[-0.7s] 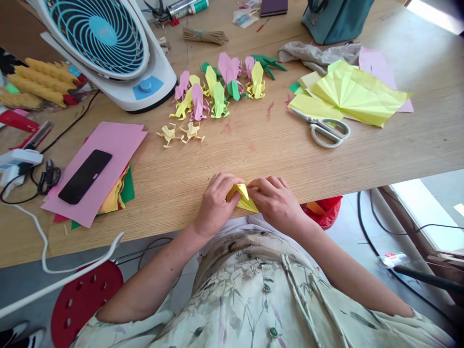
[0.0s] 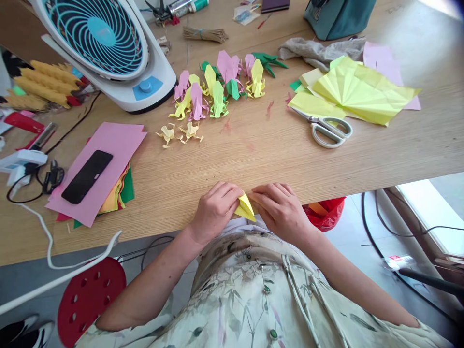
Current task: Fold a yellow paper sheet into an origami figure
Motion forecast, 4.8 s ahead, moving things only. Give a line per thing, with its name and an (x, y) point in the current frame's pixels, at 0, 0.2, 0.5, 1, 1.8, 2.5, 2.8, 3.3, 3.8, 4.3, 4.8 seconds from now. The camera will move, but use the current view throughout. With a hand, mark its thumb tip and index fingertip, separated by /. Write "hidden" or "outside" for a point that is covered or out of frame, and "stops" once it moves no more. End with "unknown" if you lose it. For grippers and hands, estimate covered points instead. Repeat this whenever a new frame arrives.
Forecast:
small folded yellow paper: (244, 206) (246, 196) (244, 197) (246, 199) (241, 193) (242, 194) (240, 193) stops
left hand: (238, 195)/(245, 196) (241, 187)/(245, 188) (239, 188)/(247, 189) (243, 198)/(249, 195) (241, 210)/(254, 195) (243, 214)/(253, 196) (244, 215)/(252, 196) (249, 216)/(250, 193) (249, 208)/(250, 186) (238, 199)/(249, 173) (231, 197)/(249, 170)
right hand: (256, 205)/(249, 200) (255, 214)/(252, 204) (255, 213)/(251, 207) (256, 213)/(252, 208) (259, 213)/(250, 208) (262, 219)/(255, 212) (261, 219)/(251, 211) (259, 220)/(249, 212) (260, 217)/(253, 217) (260, 197)/(250, 194) (267, 209)/(254, 211)

